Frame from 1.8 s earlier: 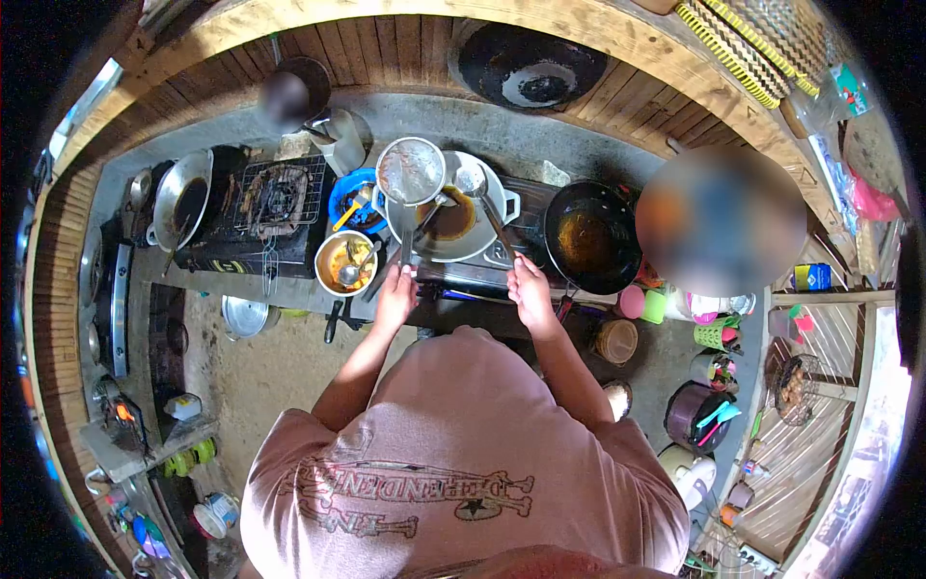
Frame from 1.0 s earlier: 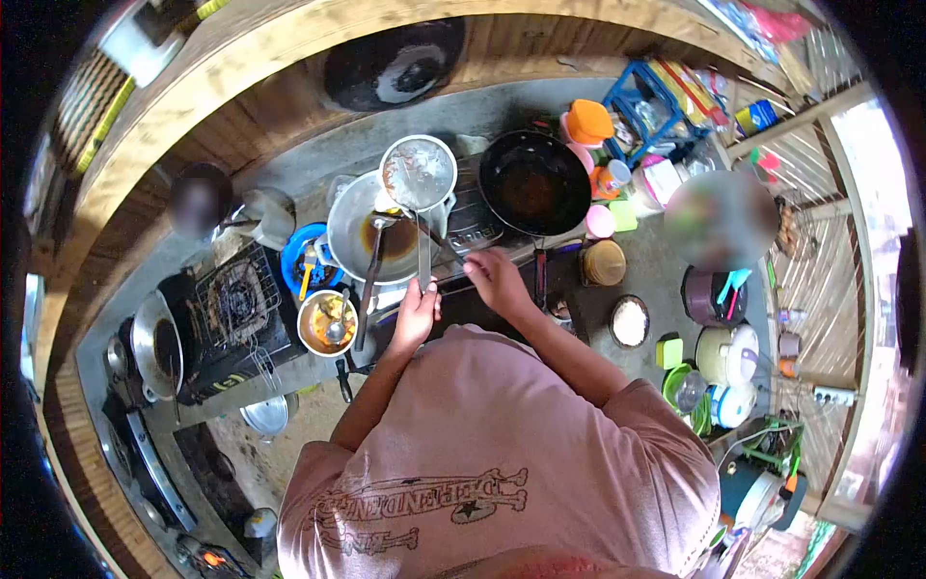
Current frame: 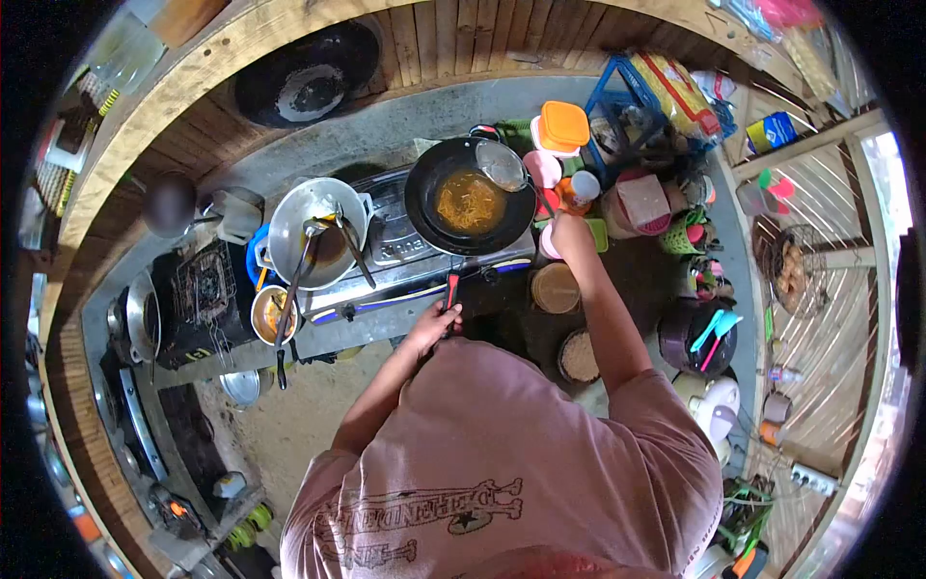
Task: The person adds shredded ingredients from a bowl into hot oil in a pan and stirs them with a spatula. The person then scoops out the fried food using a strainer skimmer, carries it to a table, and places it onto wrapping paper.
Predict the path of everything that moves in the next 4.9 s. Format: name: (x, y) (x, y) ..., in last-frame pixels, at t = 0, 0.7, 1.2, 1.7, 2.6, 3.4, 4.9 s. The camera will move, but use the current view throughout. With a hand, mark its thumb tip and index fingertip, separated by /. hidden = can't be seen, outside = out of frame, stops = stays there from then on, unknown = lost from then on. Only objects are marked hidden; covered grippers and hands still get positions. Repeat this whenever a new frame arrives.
metal mesh strainer skimmer: (508, 172) (490, 195) (485, 186) (457, 173) (497, 185) (502, 171) (496, 177)
left hand: (460, 303)/(456, 306) (455, 300)/(449, 308) (453, 300)/(448, 304) (454, 298)/(449, 304) (450, 296)/(445, 297) (448, 294)/(441, 296) (440, 296)/(431, 298)
right hand: (553, 217)/(556, 218) (561, 203)/(566, 207) (558, 204)/(558, 201) (527, 186)/(522, 179) (564, 180)/(562, 178) (543, 134)/(544, 136) (552, 137)/(554, 139)

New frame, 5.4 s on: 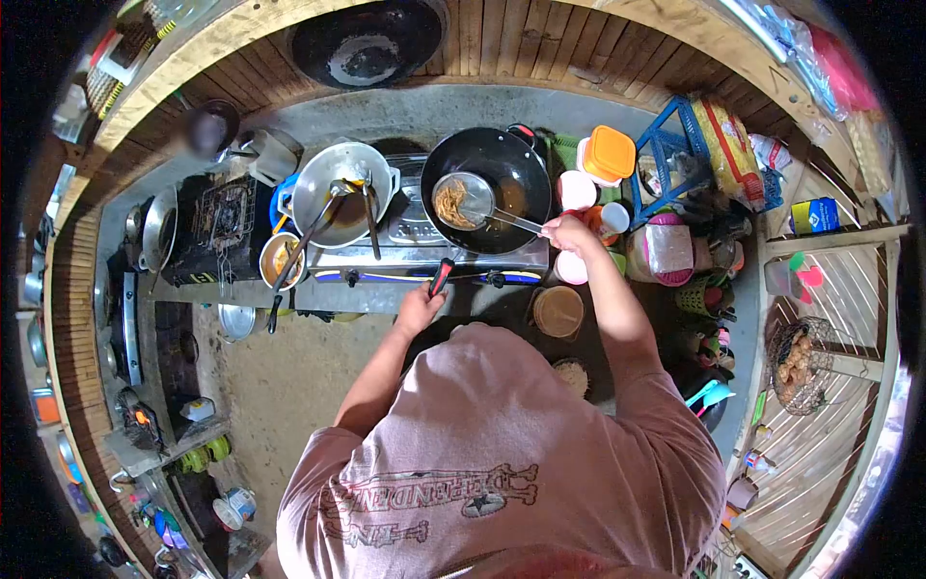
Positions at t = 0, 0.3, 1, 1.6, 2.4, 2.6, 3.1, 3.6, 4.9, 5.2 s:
metal mesh strainer skimmer: (475, 204) (508, 178) (531, 186) (493, 191) (528, 198) (496, 209) (513, 152) (538, 176) (541, 171) (552, 175)
right hand: (541, 228)/(539, 233) (580, 192)/(581, 191) (598, 161)/(600, 161) (567, 210)/(564, 213) (599, 178)/(601, 178) (567, 213)/(569, 214) (589, 170)/(587, 165) (598, 150)/(601, 152) (610, 217)/(608, 222) (621, 195)/(624, 199)

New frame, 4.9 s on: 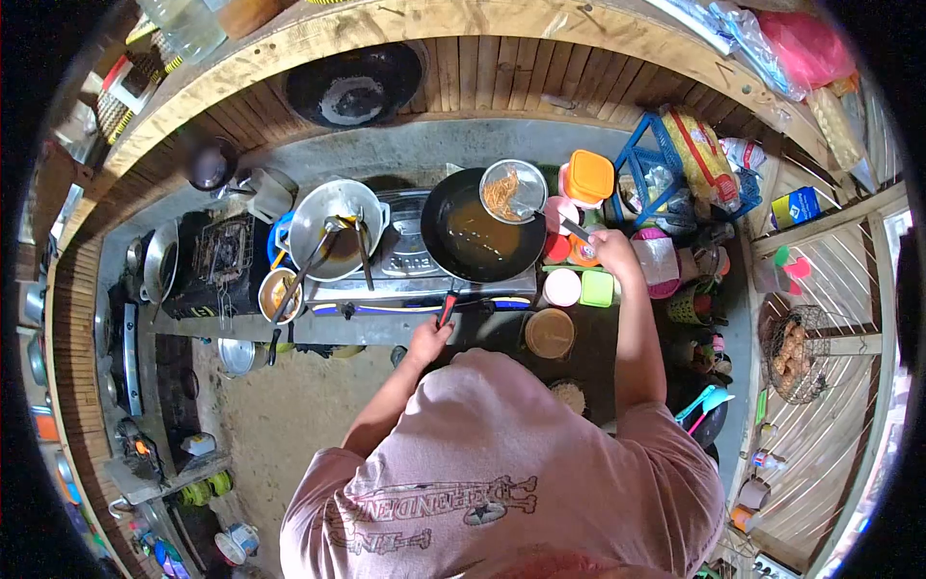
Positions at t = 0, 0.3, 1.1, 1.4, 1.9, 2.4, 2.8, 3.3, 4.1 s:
metal mesh strainer skimmer: (521, 197) (531, 200) (520, 231) (487, 238) (509, 190) (492, 237) (474, 246) stops
left hand: (451, 320)/(441, 327) (446, 320)/(436, 323) (448, 318)/(434, 318) (451, 319)/(438, 322) (453, 320)/(442, 328) (453, 319)/(446, 328) (448, 322)/(447, 329) (450, 330)/(449, 336) (462, 334)/(466, 339)
right hand: (590, 234)/(588, 240) (598, 213)/(601, 216) (583, 205)/(584, 204) (556, 246)/(557, 249) (564, 246)/(558, 242) (537, 300)/(530, 298) (521, 309)/(522, 298) (509, 309)/(511, 296) (507, 314)/(508, 300)

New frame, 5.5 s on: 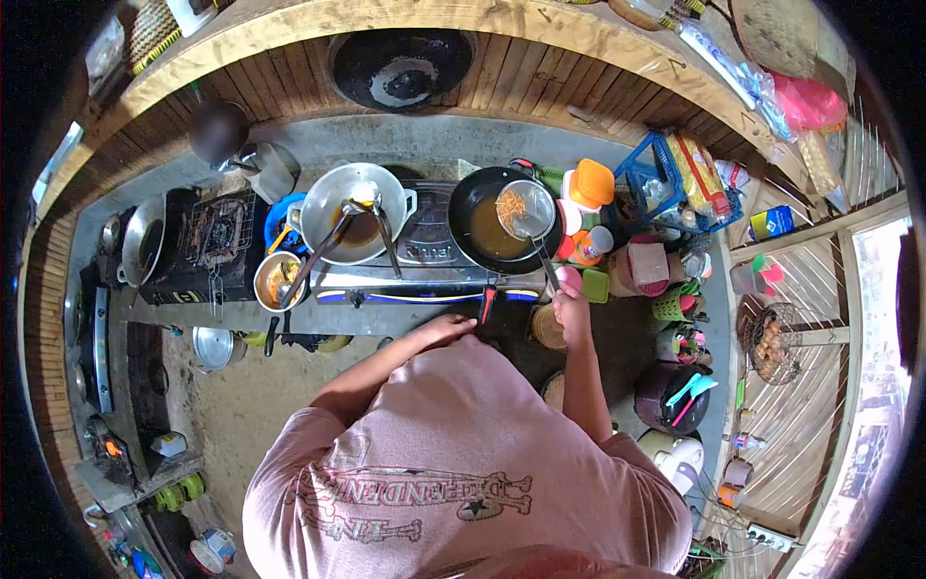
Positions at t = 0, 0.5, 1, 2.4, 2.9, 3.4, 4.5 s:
metal mesh strainer skimmer: (530, 219) (514, 225) (502, 222) (510, 221) (519, 210) (526, 214) (502, 209)
metal spatula with dark handle: (385, 230) (385, 230) (385, 232) (377, 233) (371, 223) (451, 240) (462, 241)
left hand: (476, 322)/(470, 328) (416, 301)/(419, 302) (392, 254)/(394, 256) (371, 270)/(385, 270) (372, 274)/(380, 272) (430, 280)/(423, 271) (448, 263)/(439, 263)
right hand: (558, 289)/(556, 279) (545, 293)/(544, 283) (537, 291)/(536, 281) (542, 288)/(540, 278) (550, 286)/(548, 276) (553, 289)/(553, 280) (535, 275)/(535, 266)

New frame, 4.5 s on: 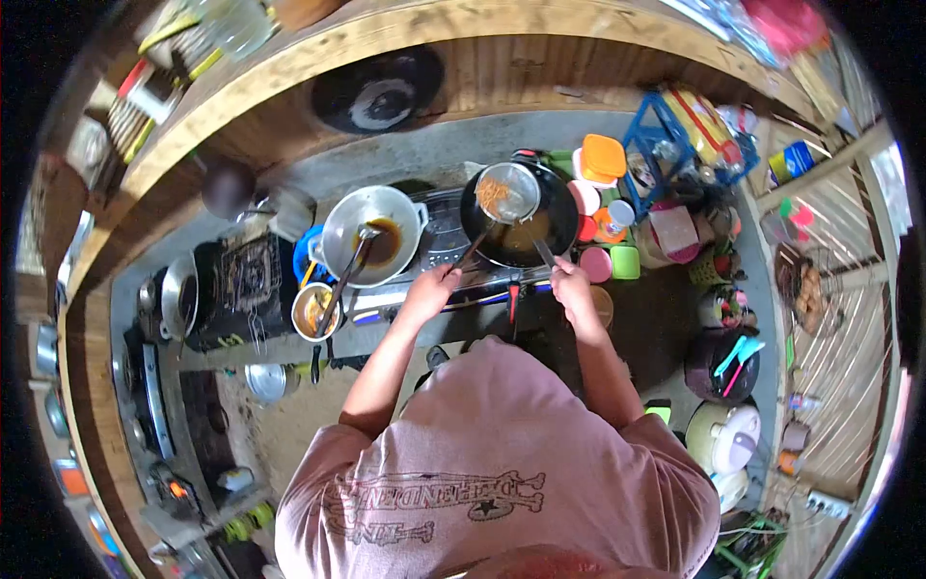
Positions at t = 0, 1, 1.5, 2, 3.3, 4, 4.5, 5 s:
metal mesh strainer skimmer: (514, 203) (397, 221) (390, 224) stops
metal spatula with dark handle: (475, 245) (325, 266) (395, 265) (536, 257) (549, 242) (548, 252) (509, 247) (501, 245)
left hand: (460, 269)/(454, 271) (310, 303)/(305, 304) (379, 276)/(388, 274) (481, 309)/(476, 313) (518, 311)/(513, 322) (510, 315)/(510, 323) (499, 324)/(497, 329) (505, 326)/(504, 328)
right hand: (554, 264)/(554, 255) (421, 267)/(423, 259) (416, 278)/(417, 271) (543, 294)/(549, 296) (591, 258)/(587, 249) (587, 276)/(577, 263) (522, 280)/(512, 262) (497, 288)/(497, 271)

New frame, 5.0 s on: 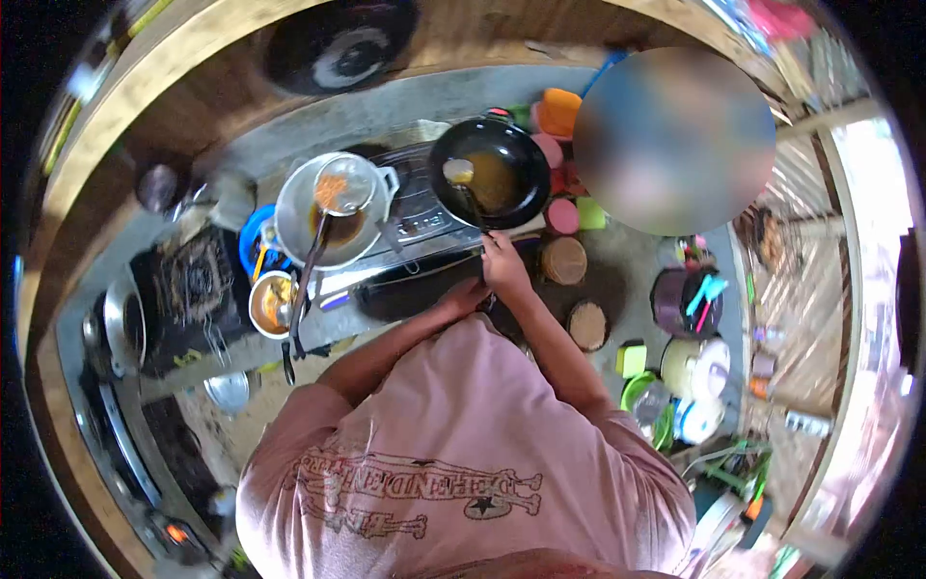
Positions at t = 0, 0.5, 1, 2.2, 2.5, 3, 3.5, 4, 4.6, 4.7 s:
metal spatula with dark handle: (472, 204) (483, 196) (484, 183) stops
brown bowl of white shredded food: (587, 326) (587, 326) (587, 326) (620, 324) (628, 322) (559, 315) (482, 272) (493, 217) (472, 213) (465, 222)
handful of white shredded food: hidden hidden hidden hidden hidden hidden (499, 266) (515, 197) (513, 144) (506, 163)
left hand: (495, 289)/(489, 290) (488, 296)/(484, 292) (472, 325)/(471, 314) (604, 297)/(601, 297) (590, 293)/(587, 287) (514, 289)/(524, 280) (432, 252)/(448, 244) (445, 204)/(458, 196) (421, 221)/(424, 208) (414, 234)/(416, 221)
right hand: (488, 251)/(486, 233) (508, 285)/(506, 263) (562, 363)/(561, 357) (628, 341)/(627, 336) (650, 336)/(661, 321) (595, 339)/(585, 328) (501, 270)/(496, 259) (519, 169)/(509, 172) (512, 149)/(516, 153) (504, 162)/(503, 161)

